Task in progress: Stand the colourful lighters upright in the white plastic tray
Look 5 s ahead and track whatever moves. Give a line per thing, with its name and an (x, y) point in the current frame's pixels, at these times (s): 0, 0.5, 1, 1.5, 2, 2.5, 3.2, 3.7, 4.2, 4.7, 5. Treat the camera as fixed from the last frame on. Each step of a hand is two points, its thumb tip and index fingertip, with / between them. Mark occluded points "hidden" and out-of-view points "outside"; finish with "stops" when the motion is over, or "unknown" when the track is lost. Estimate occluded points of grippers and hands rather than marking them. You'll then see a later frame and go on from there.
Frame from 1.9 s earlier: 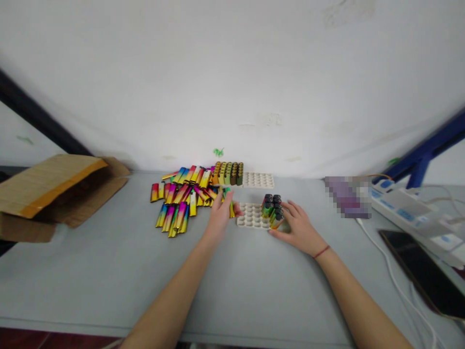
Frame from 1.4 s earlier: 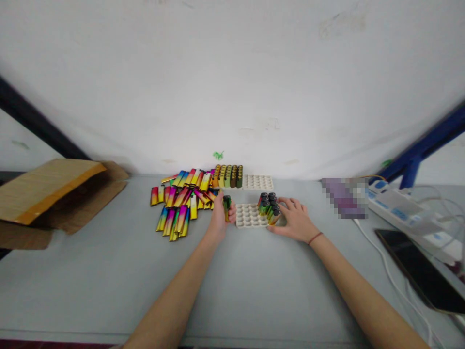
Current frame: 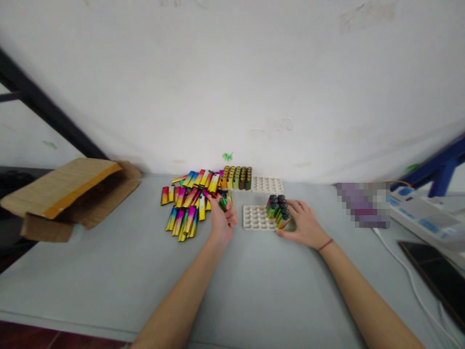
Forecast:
green and gold lighter: (225, 203) (236, 205) (264, 215) (268, 218) (269, 216) stops
magenta and gold lighter: (190, 220) (190, 220) (190, 220) (190, 220) (190, 220) (189, 211) (188, 199) (244, 205) (243, 214) stops
left hand: (218, 193)/(225, 209) (234, 193)/(238, 199) (268, 219)/(271, 211) (272, 221)/(271, 215) (265, 219)/(273, 208) (202, 200)/(198, 200) (195, 193)/(189, 196) (251, 209)/(250, 205) (241, 203)/(246, 217) stops

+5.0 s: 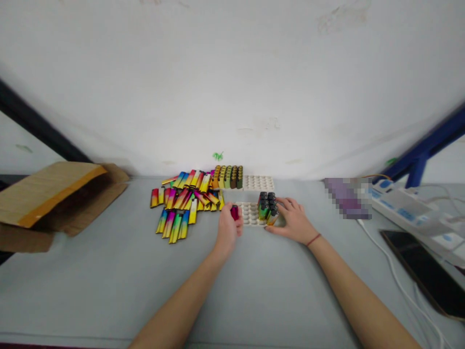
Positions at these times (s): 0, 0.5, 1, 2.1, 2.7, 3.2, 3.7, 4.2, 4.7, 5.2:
magenta and gold lighter: (235, 212) (233, 210) hidden (265, 217) stops
silver and gold lighter: (193, 210) (193, 210) (193, 210) (193, 210) (193, 210) (194, 211) (197, 209) (201, 198) (223, 204) (219, 203)

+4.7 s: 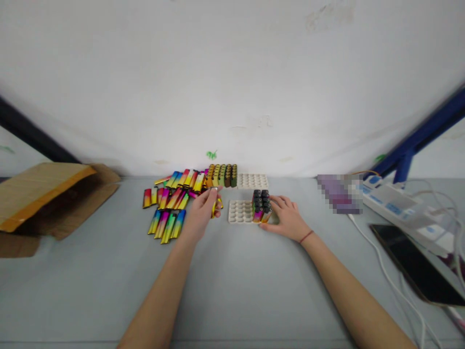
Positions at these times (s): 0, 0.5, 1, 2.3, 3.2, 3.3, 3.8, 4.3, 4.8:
silver and gold lighter: (216, 203) (212, 202) (209, 201) (242, 199) (248, 201) (247, 202) (249, 202) (249, 200) (249, 197)
left hand: (220, 188)/(222, 188) (209, 191)/(216, 206) (205, 192)/(212, 205) (240, 202)/(241, 195) (243, 199)/(246, 194) (242, 199)/(245, 194) (244, 201)/(250, 196) (243, 203)/(250, 189) (192, 200)/(191, 203)

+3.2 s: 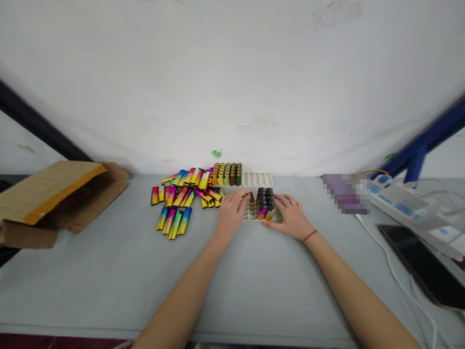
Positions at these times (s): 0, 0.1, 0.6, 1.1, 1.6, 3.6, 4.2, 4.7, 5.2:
blue and gold lighter: (185, 221) (185, 221) (185, 221) (185, 221) hidden hidden (219, 202) stops
left hand: (247, 198)/(250, 193) (246, 197)/(249, 193) (248, 199)/(254, 194) (246, 201)/(254, 188) (197, 198)/(196, 201) unknown

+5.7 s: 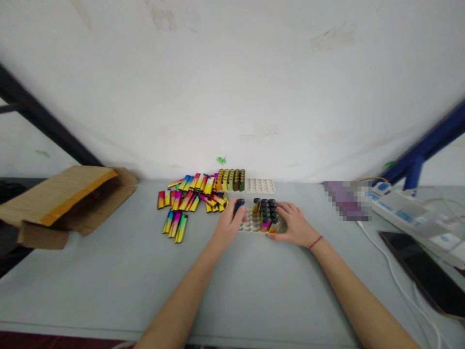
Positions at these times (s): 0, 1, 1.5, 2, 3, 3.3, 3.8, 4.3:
blue and gold lighter: (240, 206) (255, 212) stops
green and gold lighter: (181, 229) (181, 229) hidden hidden (221, 205) (226, 209) (230, 208) (223, 212)
left hand: (244, 207)/(245, 205) (252, 215)/(257, 208) (204, 206)/(206, 205) unknown

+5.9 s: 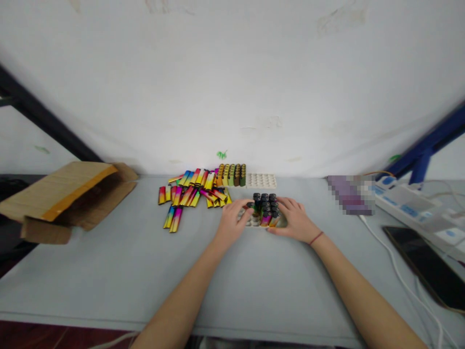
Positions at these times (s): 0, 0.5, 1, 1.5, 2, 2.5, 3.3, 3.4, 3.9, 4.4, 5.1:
magenta and gold lighter: (176, 219) (176, 219) (178, 215) (180, 212) (196, 216) (206, 206) (219, 204) (219, 205) (219, 205) (225, 203) (252, 214)
left hand: (252, 210)/(255, 204) (253, 212)/(258, 205) (193, 204)/(191, 205) (183, 212)/(184, 210) (199, 208)/(199, 206) (208, 191)/(213, 193) (216, 194)/(221, 210) (216, 194)/(221, 209) (215, 193)/(221, 210) (224, 194)/(229, 204) (254, 217)/(257, 212)

